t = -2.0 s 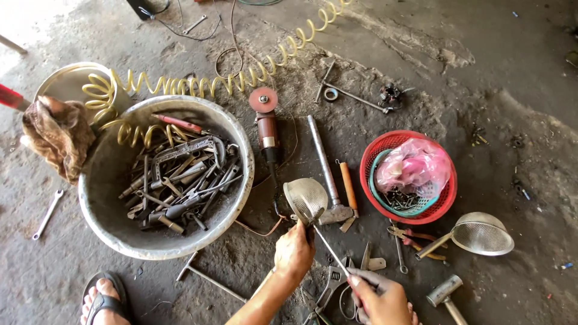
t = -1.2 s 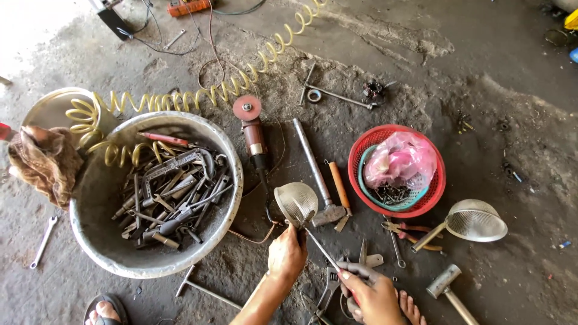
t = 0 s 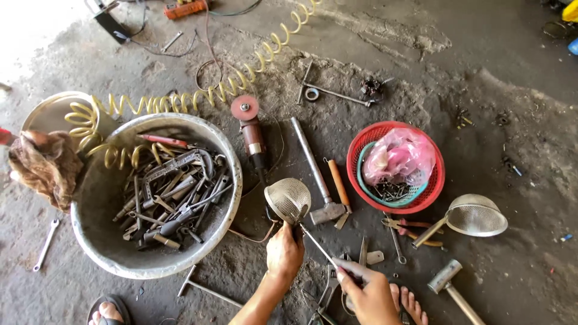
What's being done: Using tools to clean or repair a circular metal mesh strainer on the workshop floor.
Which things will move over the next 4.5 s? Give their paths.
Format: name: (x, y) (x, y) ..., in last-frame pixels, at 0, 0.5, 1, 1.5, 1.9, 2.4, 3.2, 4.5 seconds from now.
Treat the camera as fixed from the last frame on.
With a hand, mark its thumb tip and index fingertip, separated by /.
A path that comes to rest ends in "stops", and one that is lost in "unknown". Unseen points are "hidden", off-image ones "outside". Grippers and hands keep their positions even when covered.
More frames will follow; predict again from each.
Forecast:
metal mesh strainer with wooden handle: (288, 200) (291, 206) (294, 208) (291, 213) (290, 213) (286, 212) (290, 203) (289, 202)
left hand: (298, 227)/(292, 220) (300, 234)/(294, 228) (302, 237)/(294, 231) (303, 241)/(296, 240) (302, 241)/(297, 237) (298, 239)/(293, 238) (301, 232)/(295, 234) (301, 232)/(297, 234)

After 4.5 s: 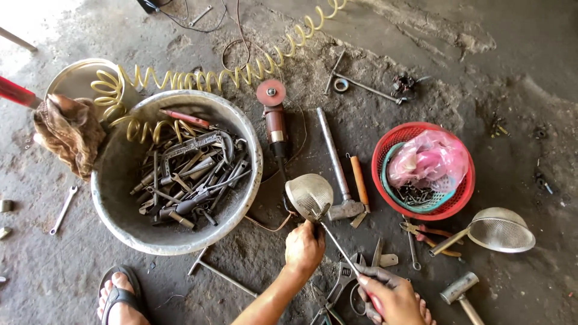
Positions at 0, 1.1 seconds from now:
right hand: (363, 281)/(355, 272) (369, 281)/(367, 259)

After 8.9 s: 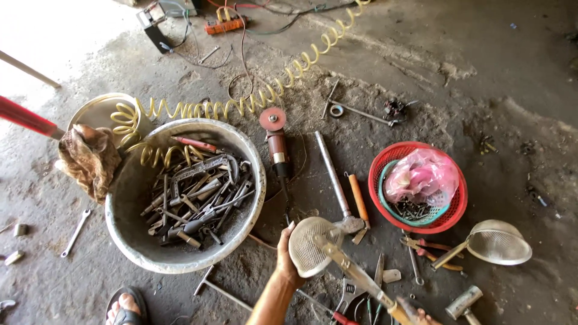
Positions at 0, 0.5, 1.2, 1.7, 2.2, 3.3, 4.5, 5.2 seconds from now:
metal mesh strainer with wooden handle: (315, 246) (328, 233) (361, 251) (377, 258) (337, 210) (325, 194) (332, 210) (344, 212)
green-handled metal snips: (377, 278) (377, 278) (377, 278) (377, 278) (377, 278) (377, 278) hidden (374, 266)
left hand: (288, 227)/(317, 229) (319, 248)/(311, 203) (357, 308)/(336, 218) (355, 296)/(348, 257) (328, 242)/(334, 234) (300, 217)/(308, 210) (296, 229)/(313, 221) (343, 240)/(335, 218)

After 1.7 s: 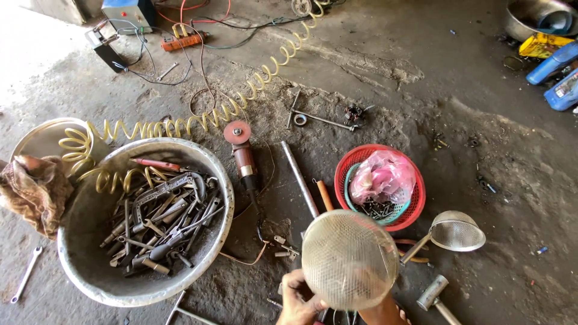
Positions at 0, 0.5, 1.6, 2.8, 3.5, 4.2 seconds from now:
metal mesh strainer with wooden handle: (349, 260) (304, 218) (289, 204) (297, 219) (310, 220) (309, 222)
green-handled metal snips: (345, 298) (345, 298) (345, 298) hidden (347, 268) (347, 269)
left hand: (327, 302)/(319, 263) (297, 251)/(303, 242) (266, 230)/(274, 221) (262, 242)/(279, 232) (311, 247)/(303, 226) (309, 250)/(304, 231)
right hand: (343, 295)/(342, 275) (378, 261)/(383, 245) unknown

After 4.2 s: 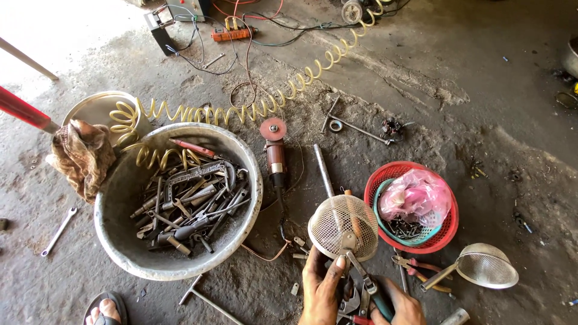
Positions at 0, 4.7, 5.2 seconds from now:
metal mesh strainer with wooden handle: (343, 228) (292, 225) (298, 217)
green-handled metal snips: (368, 283) hidden (366, 306)
left hand: (342, 256)/(336, 237) (319, 245)/(319, 233) (319, 244)/(318, 236)

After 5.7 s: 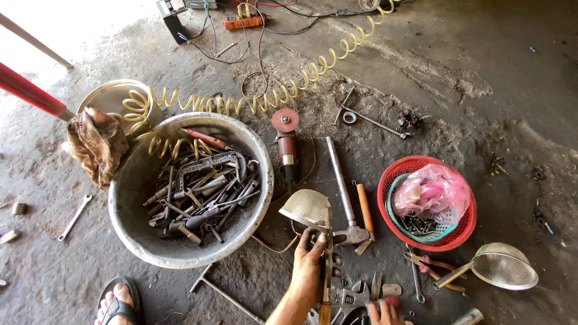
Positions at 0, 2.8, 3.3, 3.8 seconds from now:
metal mesh strainer with wooden handle: (307, 210) (334, 224) stops
left hand: (323, 235)/(319, 225) (339, 254)/(330, 246) (343, 251)/(345, 248) (341, 255)/(337, 247)
right hand: (376, 313)/(370, 298) outside/(399, 322) outside/(406, 317) outside

